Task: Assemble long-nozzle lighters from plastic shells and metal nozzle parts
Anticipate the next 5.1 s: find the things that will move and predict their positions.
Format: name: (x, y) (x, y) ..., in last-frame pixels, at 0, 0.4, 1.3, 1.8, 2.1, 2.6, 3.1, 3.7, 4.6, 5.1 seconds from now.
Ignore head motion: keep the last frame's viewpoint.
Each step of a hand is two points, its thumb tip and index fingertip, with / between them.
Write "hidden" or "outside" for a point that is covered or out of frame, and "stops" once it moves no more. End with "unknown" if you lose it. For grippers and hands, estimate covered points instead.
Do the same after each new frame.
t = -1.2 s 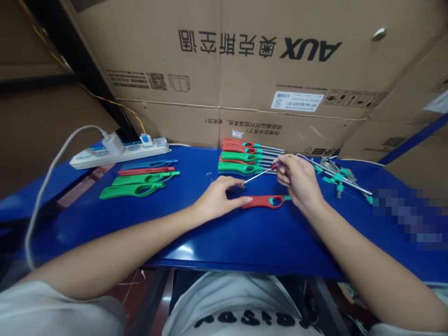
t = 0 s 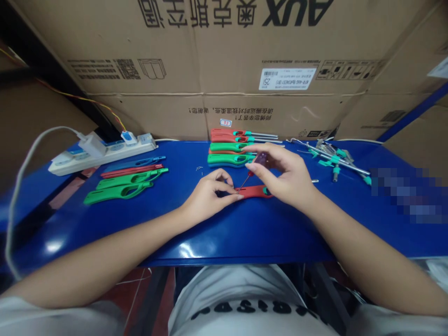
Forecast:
small red-handled screwdriver: (254, 169) (247, 173) (246, 172) (240, 177) (243, 178) (243, 178) stops
left hand: (243, 197)/(241, 197) (243, 201)/(242, 199) (237, 205)/(247, 193) (241, 207)/(245, 199) (243, 211)/(249, 198) stops
right hand: (248, 165)/(245, 156) (247, 178)/(232, 153) (245, 172)/(238, 149) (242, 180)/(229, 159) (240, 177)/(231, 158) (245, 174)/(230, 158) (243, 175)/(231, 159) (242, 176)/(234, 165) (247, 172)/(230, 162) (245, 174)/(229, 162)

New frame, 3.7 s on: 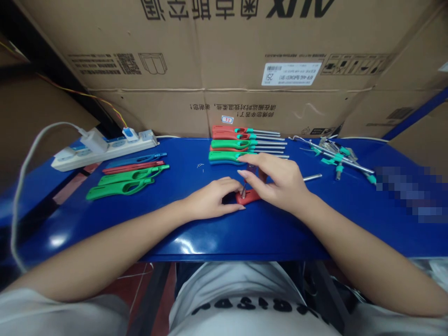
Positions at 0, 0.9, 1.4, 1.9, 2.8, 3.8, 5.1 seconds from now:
right hand: (243, 172)/(235, 162) (249, 168)/(231, 158) (247, 171)/(230, 158) (245, 170)/(235, 163) (244, 173)/(235, 166) (245, 174)/(233, 172) (242, 174)/(235, 174)

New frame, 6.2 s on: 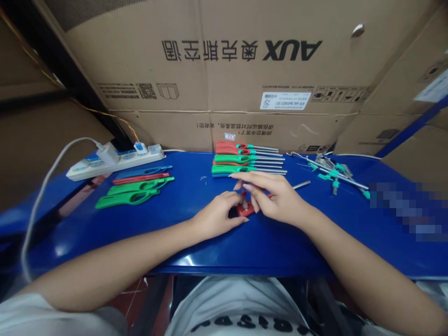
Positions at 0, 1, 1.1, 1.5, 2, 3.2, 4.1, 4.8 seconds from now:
red long-nozzle lighter: (262, 202) (261, 203) (260, 203) (261, 202) (264, 202) (260, 198) (239, 168) (239, 167)
small red-handled screwdriver: (246, 195) (244, 197) (243, 196) (243, 199) (259, 179) hidden hidden hidden
left hand: (247, 220)/(244, 213) (248, 219)/(244, 212) (248, 219)/(244, 212) (247, 219)/(242, 213) (245, 218)/(246, 209) (235, 201)/(234, 192) (215, 170)/(214, 159) (213, 168)/(213, 159)
right hand: (248, 186)/(231, 178) (244, 191)/(231, 184) (247, 190)/(228, 179) (242, 193)/(234, 192) (263, 167)/(259, 164) (290, 187)/(294, 186) (280, 169)/(279, 170) (279, 168)/(280, 169)

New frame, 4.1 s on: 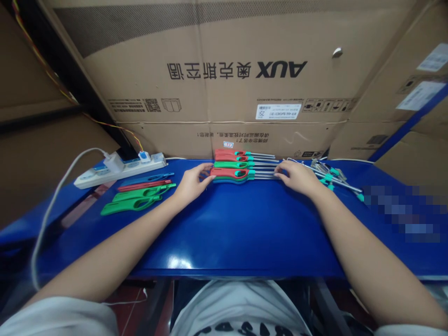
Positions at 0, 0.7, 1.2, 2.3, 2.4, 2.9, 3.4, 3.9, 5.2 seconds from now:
blue plastic shell half: (148, 177) (148, 177) (148, 177) (148, 177) (148, 177) (148, 177) (148, 177) (148, 177) (164, 169)
blue plastic shell half: (146, 180) (146, 180) (146, 180) (146, 180) (146, 180) (146, 180) (146, 180) (146, 180) (164, 171)
left hand: (214, 176)/(214, 165) (213, 174)/(212, 165) (214, 174)/(213, 167) (215, 174)/(214, 167) (215, 174)/(214, 167) (215, 174)/(215, 168) (214, 175)/(214, 168) (215, 176)/(214, 168) (169, 168)/(157, 171)

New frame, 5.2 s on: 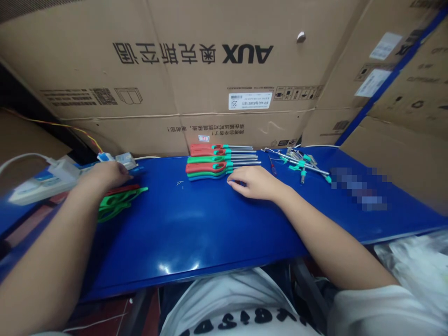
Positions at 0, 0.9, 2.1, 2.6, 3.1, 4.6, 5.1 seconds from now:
blue plastic shell half: (130, 172) (224, 199) (226, 200) (227, 209) (229, 208) (220, 205) (220, 205)
blue plastic shell half: (130, 174) (224, 201) (223, 191) (223, 192) (218, 191) stops
metal nozzle with wired igniter: hidden hidden hidden hidden (301, 154) (239, 172) (239, 196)
left hand: (138, 170)/(124, 174) (223, 208)/(228, 199) (213, 200)/(214, 187) (219, 207)/(220, 195) (217, 215)/(215, 206) (215, 200)/(208, 163) (209, 192)/(210, 187)
right hand: (231, 183)/(229, 185) (224, 206)/(225, 200) (240, 190)/(248, 193) (240, 197)/(255, 195) (295, 157)/(299, 157) (248, 176)/(246, 174) (242, 199)/(243, 200)

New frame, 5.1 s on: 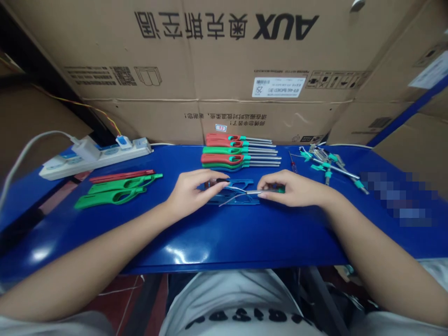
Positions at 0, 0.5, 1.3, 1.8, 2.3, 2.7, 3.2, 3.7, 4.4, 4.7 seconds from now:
left hand: (227, 185)/(227, 180) (227, 193)/(232, 190) (226, 198)/(228, 197) (228, 200)/(231, 198) (231, 196)/(233, 197) (232, 196)/(234, 196) (229, 202)/(231, 198) (228, 207)/(231, 198) stops
right hand: (261, 196)/(260, 197) (269, 197)/(268, 195) (264, 203)/(265, 203) (262, 198)/(266, 202) (261, 197)/(268, 203) (262, 197)/(267, 202) (262, 197)/(266, 201) (263, 197)/(267, 202) (243, 200)/(243, 199) (242, 197)/(241, 199)

